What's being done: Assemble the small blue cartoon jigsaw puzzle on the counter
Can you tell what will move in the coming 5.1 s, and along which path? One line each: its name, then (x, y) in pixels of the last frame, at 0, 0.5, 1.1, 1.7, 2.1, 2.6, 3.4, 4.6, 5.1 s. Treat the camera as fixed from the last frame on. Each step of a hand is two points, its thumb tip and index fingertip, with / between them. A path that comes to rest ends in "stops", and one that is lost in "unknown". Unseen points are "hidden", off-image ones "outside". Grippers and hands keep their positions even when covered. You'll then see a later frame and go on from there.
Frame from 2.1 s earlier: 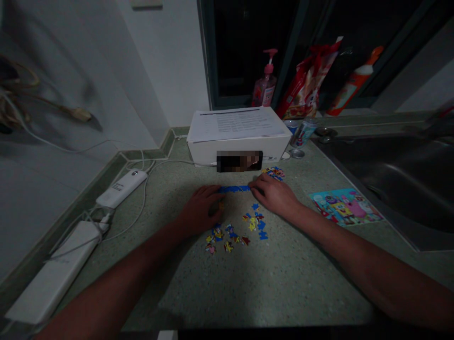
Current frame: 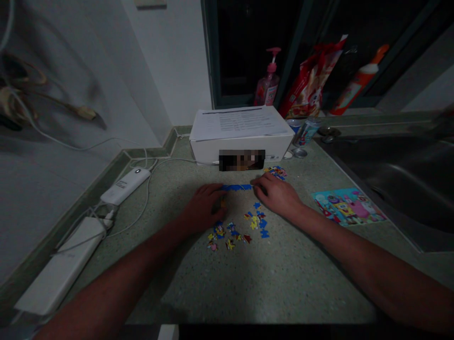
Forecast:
left hand: (224, 208)/(227, 195) (224, 208)/(228, 195) (208, 186)/(212, 186) (209, 189)/(213, 188) stops
right hand: (257, 186)/(252, 186) (257, 187)/(252, 186) (261, 183)/(256, 182) (260, 185)/(255, 185) (258, 188)/(252, 188) (260, 187)/(254, 188) (261, 194)/(254, 194) (250, 223)/(249, 226) (250, 240)/(247, 236)

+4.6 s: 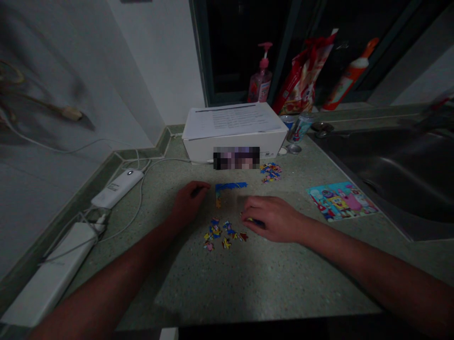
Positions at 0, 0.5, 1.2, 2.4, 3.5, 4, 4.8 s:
blue and white puzzle piece: (227, 226) (227, 226) (227, 226) (227, 226) (227, 225) (227, 226) (231, 216)
right hand: (245, 221)/(245, 224) (246, 238)/(243, 234) (246, 241)/(243, 235) (237, 237)/(228, 235) (230, 227)/(221, 220) (228, 230)/(221, 224) (233, 219)/(227, 214)

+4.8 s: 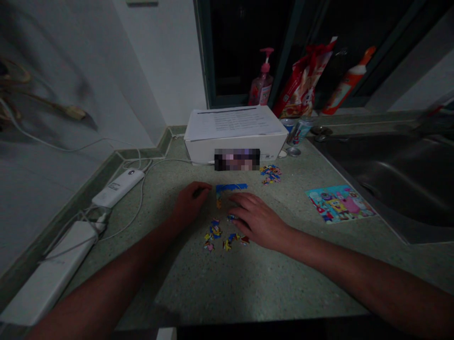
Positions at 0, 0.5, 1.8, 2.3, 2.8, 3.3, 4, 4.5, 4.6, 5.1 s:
blue puzzle piece with yellow and white markings: (216, 230) (216, 230) (217, 239) (217, 239) (217, 237) (221, 238) (230, 212) stops
left hand: (207, 190)/(210, 189) (207, 191)/(211, 190) (207, 191)/(212, 190) (207, 190)/(211, 190) (207, 191)/(211, 190) (208, 191)/(211, 190) (229, 213)/(228, 213) stops
right hand: (233, 220)/(227, 215) (228, 239)/(219, 229) (223, 239)/(222, 240) (222, 236)/(214, 231) (221, 237)/(212, 230) (221, 241)/(218, 240) (235, 213)/(231, 214) (236, 211)/(229, 211) (233, 215)/(227, 209) (232, 216)/(228, 210)

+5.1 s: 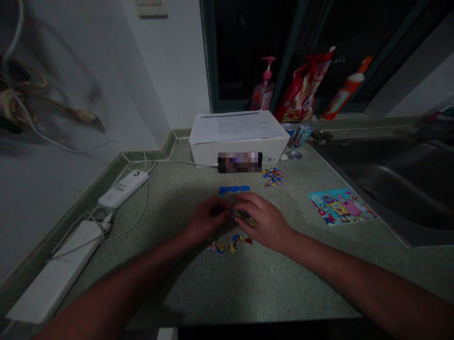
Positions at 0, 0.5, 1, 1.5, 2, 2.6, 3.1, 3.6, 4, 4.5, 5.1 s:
blue puzzle piece with yellow and white markings: (232, 213) (233, 213) (254, 186) stops
left hand: (231, 214)/(229, 212) (229, 211)/(229, 209) (219, 204)/(223, 196) (222, 206)/(226, 199) (222, 207)/(226, 199) (222, 207)/(225, 199) (221, 206)/(226, 200) (220, 210)/(227, 203) (220, 210)/(227, 203) (213, 197)/(218, 192) (212, 196)/(217, 192)
right hand: (236, 217)/(232, 211) (237, 213)/(232, 208) (257, 187)/(254, 183) (255, 189)/(251, 185) (255, 189)/(250, 185) (257, 189)/(251, 188) (256, 190)/(252, 186) (255, 189)/(252, 186) (255, 189)/(251, 186) (254, 190)/(248, 187) (220, 235)/(219, 234)

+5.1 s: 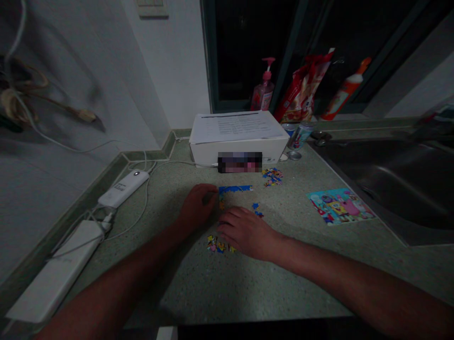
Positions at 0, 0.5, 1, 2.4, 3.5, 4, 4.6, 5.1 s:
mostly blue puzzle piece: hidden hidden hidden (225, 227) (230, 208) (231, 207) (254, 186) (258, 187)
left hand: (212, 196)/(217, 192) (212, 196)/(218, 192) (212, 197)/(218, 192) (213, 197)/(219, 193) (226, 209)/(226, 209) (226, 207)/(225, 208) (220, 203)/(225, 198) (225, 212)/(229, 201)
right hand: (220, 234)/(219, 234) (224, 230)/(219, 232) (222, 229)/(217, 230) (226, 230)/(222, 226) (234, 210)/(229, 208) (234, 211)/(228, 205) (256, 188)/(251, 181) (259, 188)/(255, 184)

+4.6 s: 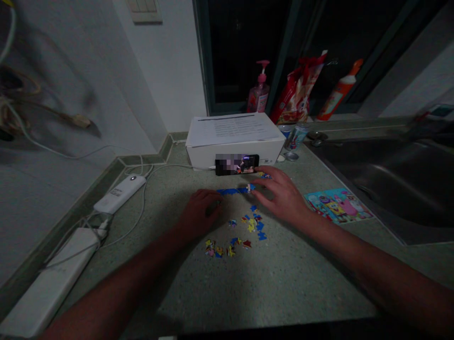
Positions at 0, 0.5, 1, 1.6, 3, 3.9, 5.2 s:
left hand: (218, 206)/(223, 201) (223, 215)/(227, 204) (222, 215)/(226, 204) (222, 215)/(226, 204) (220, 211)/(226, 206) (217, 209)/(224, 205) (213, 203)/(217, 197)

